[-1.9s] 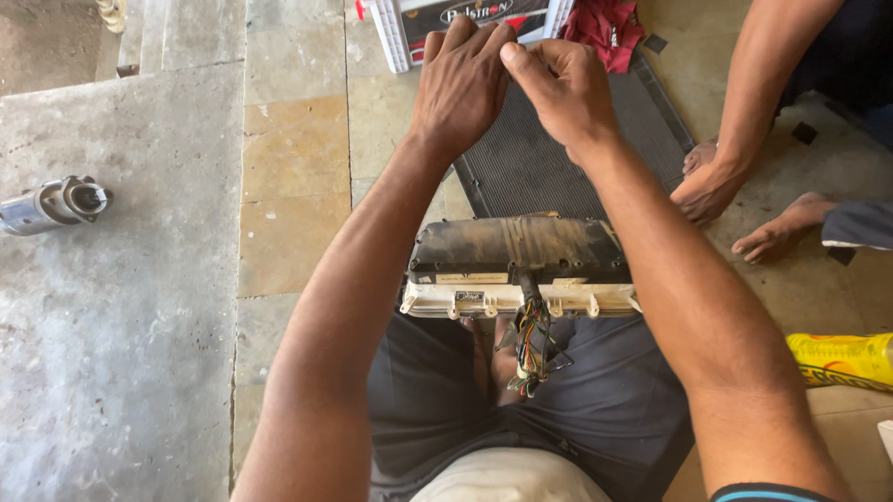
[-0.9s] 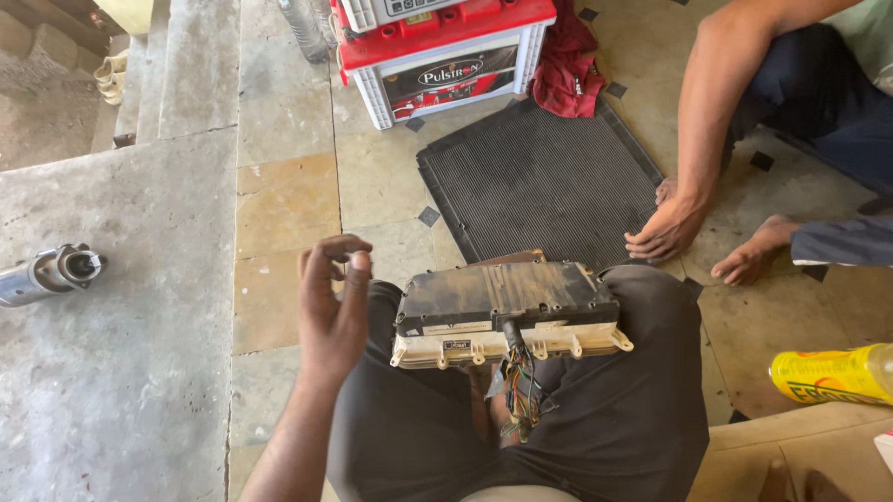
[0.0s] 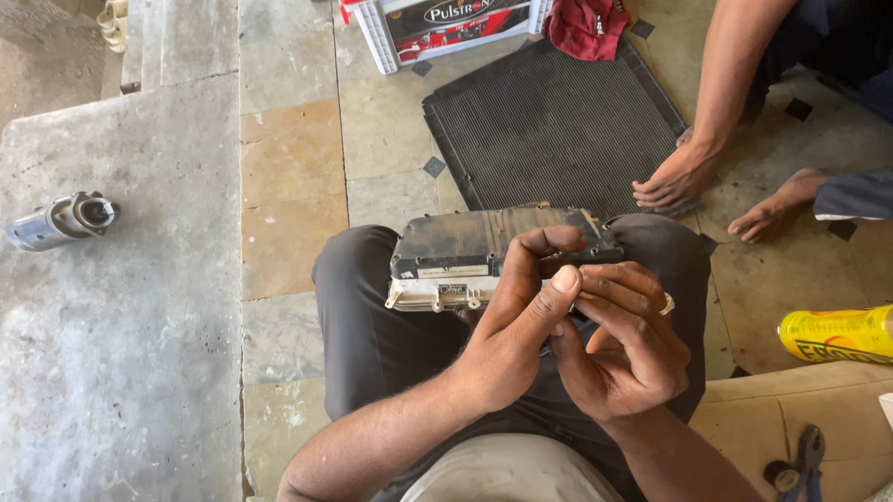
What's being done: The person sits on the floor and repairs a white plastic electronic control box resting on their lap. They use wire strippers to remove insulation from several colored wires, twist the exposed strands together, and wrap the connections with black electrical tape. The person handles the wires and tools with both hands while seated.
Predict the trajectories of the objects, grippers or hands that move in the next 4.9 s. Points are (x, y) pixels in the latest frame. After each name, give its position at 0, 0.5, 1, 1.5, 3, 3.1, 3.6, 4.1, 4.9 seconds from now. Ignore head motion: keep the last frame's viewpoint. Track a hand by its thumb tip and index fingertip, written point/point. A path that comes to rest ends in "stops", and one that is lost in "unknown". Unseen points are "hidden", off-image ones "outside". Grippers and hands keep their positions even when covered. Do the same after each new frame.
strip of black electrical tape: (575, 310) (556, 342) (543, 364) (543, 360) (532, 371) (532, 371) (537, 381) (536, 376) (525, 377)
left hand: (560, 277)/(575, 238) (467, 350)/(467, 324) (529, 378)/(518, 343) (511, 384)/(489, 356) (518, 385)/(523, 363) (519, 387)/(524, 365) (525, 386)/(523, 360) (524, 393)/(523, 372) (512, 390)/(518, 362)
right hand: (557, 307)/(578, 288) (615, 346)/(614, 339) (560, 369)/(554, 362) (562, 364)/(557, 357) (542, 387)/(551, 356) (539, 386)/(550, 357) (545, 399)/(549, 353) (547, 374)/(542, 360) (546, 371)/(540, 360)

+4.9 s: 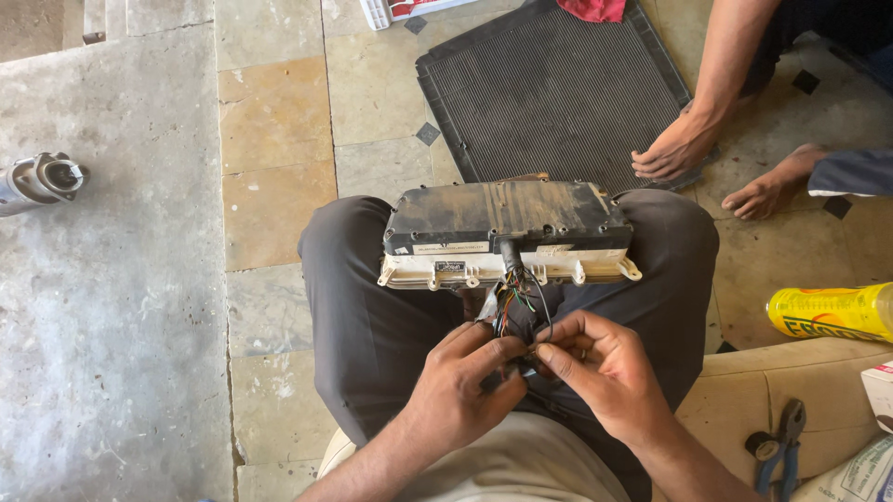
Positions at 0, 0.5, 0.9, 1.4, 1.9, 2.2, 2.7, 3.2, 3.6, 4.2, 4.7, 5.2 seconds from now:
strip of black electrical tape: (527, 361) (523, 354) (527, 349) (526, 352) (534, 348) (535, 354) (535, 364) (523, 341) (515, 330) (520, 357) (528, 346) (530, 342)
left hand: (514, 375)/(522, 348) (509, 352)/(521, 330) (515, 350)/(515, 304) (520, 355)/(521, 321) (523, 366)/(527, 343) (520, 366)/(518, 345) (517, 379)/(526, 359) (520, 365)/(517, 350) (527, 350)/(518, 336) (519, 354)/(518, 309) (524, 358)/(519, 312) (526, 360)/(524, 315)
right hand: (548, 354)/(542, 343) (546, 357)/(546, 352) (542, 356)/(547, 340) (540, 354)/(578, 351) (537, 356)/(546, 343) (531, 368)/(544, 361) (534, 380)/(536, 378) (550, 366)/(543, 341) (544, 353)/(537, 344) (544, 354)/(560, 330) (541, 362)/(562, 345) (537, 361)/(552, 321)

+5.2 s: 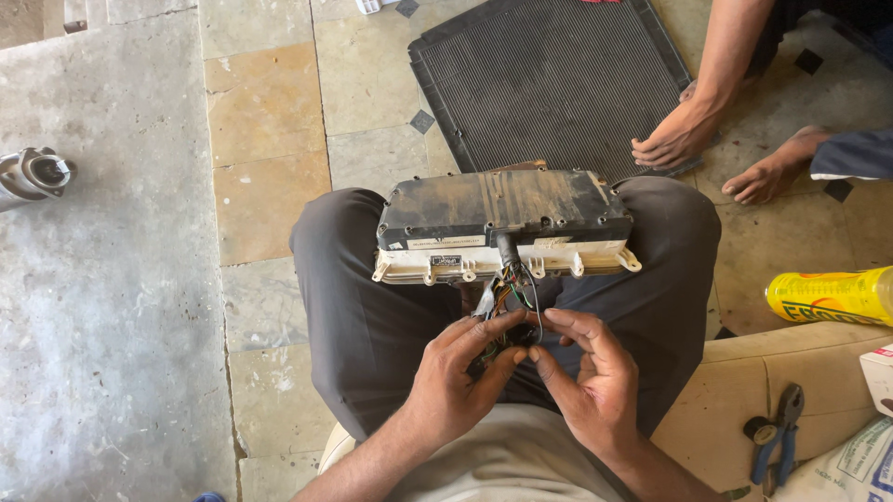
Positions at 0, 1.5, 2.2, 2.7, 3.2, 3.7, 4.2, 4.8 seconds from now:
strip of black electrical tape: (526, 337) (526, 353) (520, 361) (516, 329) (529, 340) (528, 351) (525, 361) (521, 352)
left hand: (521, 357)/(519, 311) (516, 357)/(516, 345) (511, 360)/(518, 336) (513, 342)/(514, 321) (519, 358)/(515, 326) (510, 358)/(522, 334) (513, 359)/(515, 347) (508, 355)/(513, 336)
right hand: (534, 357)/(549, 316) (531, 373)/(538, 363) (551, 405)/(537, 346) (535, 349)/(528, 341) (534, 355)/(541, 329) (531, 361)/(538, 350) (530, 380)/(535, 367) (549, 360)/(541, 334)

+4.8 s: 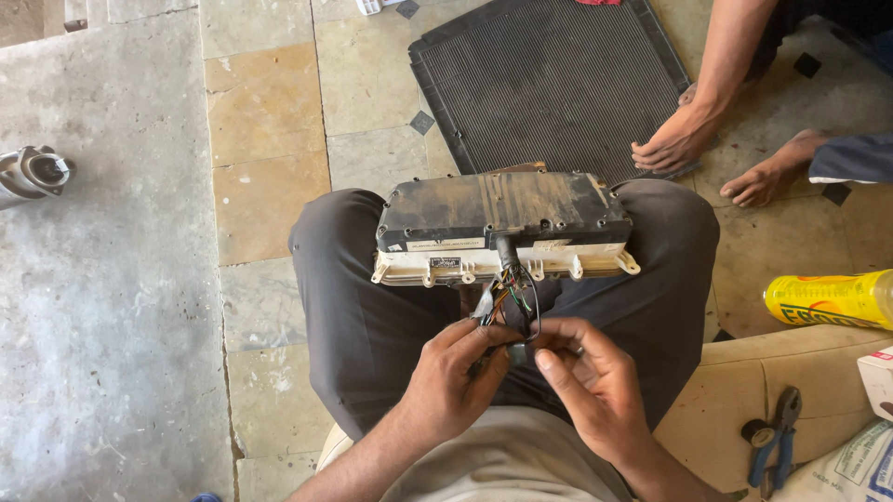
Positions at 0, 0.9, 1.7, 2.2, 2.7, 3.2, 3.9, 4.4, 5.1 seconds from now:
strip of black electrical tape: (519, 353) (528, 342) (519, 356) (513, 335) (525, 337) (522, 340) (525, 359) (518, 360) (525, 342)
left hand: (506, 356)/(511, 337) (512, 356)/(515, 324) (506, 355)/(515, 339) (512, 340)/(512, 319) (510, 333)/(509, 307) (514, 345)/(506, 304) (510, 362)/(517, 346) (521, 360)/(516, 343) (515, 339)/(510, 306)
right hand: (547, 361)/(539, 336) (533, 353)/(538, 337) (554, 352)/(534, 356) (533, 357)/(530, 336) (527, 350)/(529, 335) (518, 355)/(529, 340) (531, 374)/(547, 350) (562, 361)/(563, 323) (526, 352)/(525, 340)

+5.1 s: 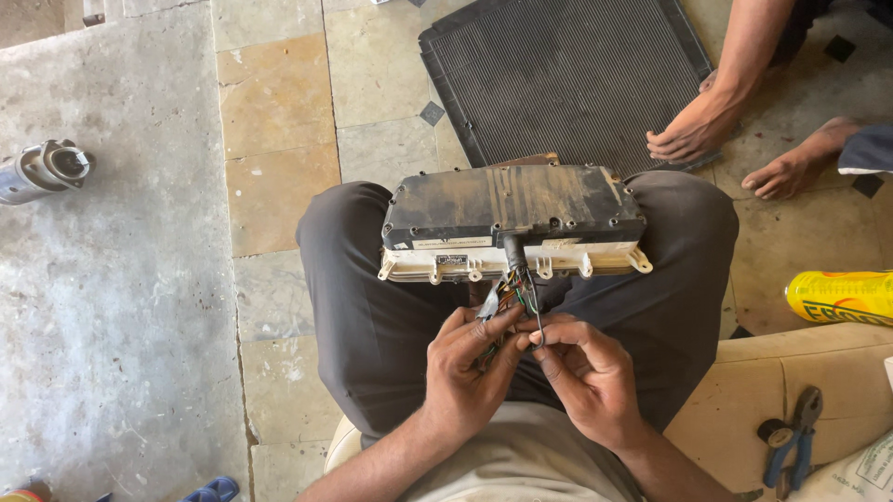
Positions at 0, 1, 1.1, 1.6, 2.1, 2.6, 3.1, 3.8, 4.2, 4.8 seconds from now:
bundle of colored wires with connector: (509, 300) (518, 306) (515, 305) (512, 298) (521, 314) (525, 320) stops
strip of black electrical tape: (534, 342) (548, 335) (546, 336) (533, 336) (565, 320) (563, 336) (566, 346) (555, 347) stops
left hand: (525, 338)/(519, 305) (536, 369)/(535, 345) (534, 361)/(533, 341) (512, 342)/(516, 323) (538, 383)/(499, 324) (528, 387)/(518, 344) (520, 375)/(536, 351) (534, 393)/(530, 349) (518, 376)/(530, 340) (526, 390)/(528, 354)
right hand: (535, 351)/(534, 339) (553, 356)/(558, 330) (558, 353)/(554, 330) (535, 360)/(543, 345) (554, 330)/(559, 318) (564, 349)/(571, 326) (581, 355)/(600, 346) (565, 383)/(569, 369) (559, 373)/(554, 366) (577, 393)/(584, 372)

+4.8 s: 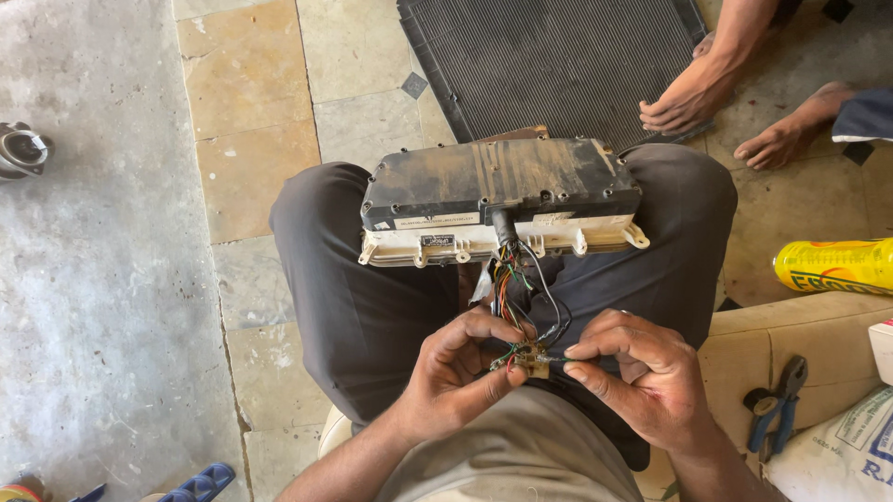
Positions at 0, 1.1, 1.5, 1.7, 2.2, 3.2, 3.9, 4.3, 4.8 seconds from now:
left hand: (516, 376)/(517, 339) (537, 367)/(534, 346) (540, 372)/(537, 348) (534, 365)/(536, 345) (520, 353)/(533, 341) (522, 346)/(528, 327) (529, 366)/(519, 354) (527, 370)/(520, 351) (527, 361)/(509, 336)
right hand: (568, 376)/(575, 355) (549, 376)/(557, 360) (552, 361)/(560, 349) (556, 357)/(566, 350) (561, 363)/(564, 354) (552, 355)/(552, 339) (554, 359)/(563, 345) (531, 387)/(543, 373) (536, 383)/(547, 371)

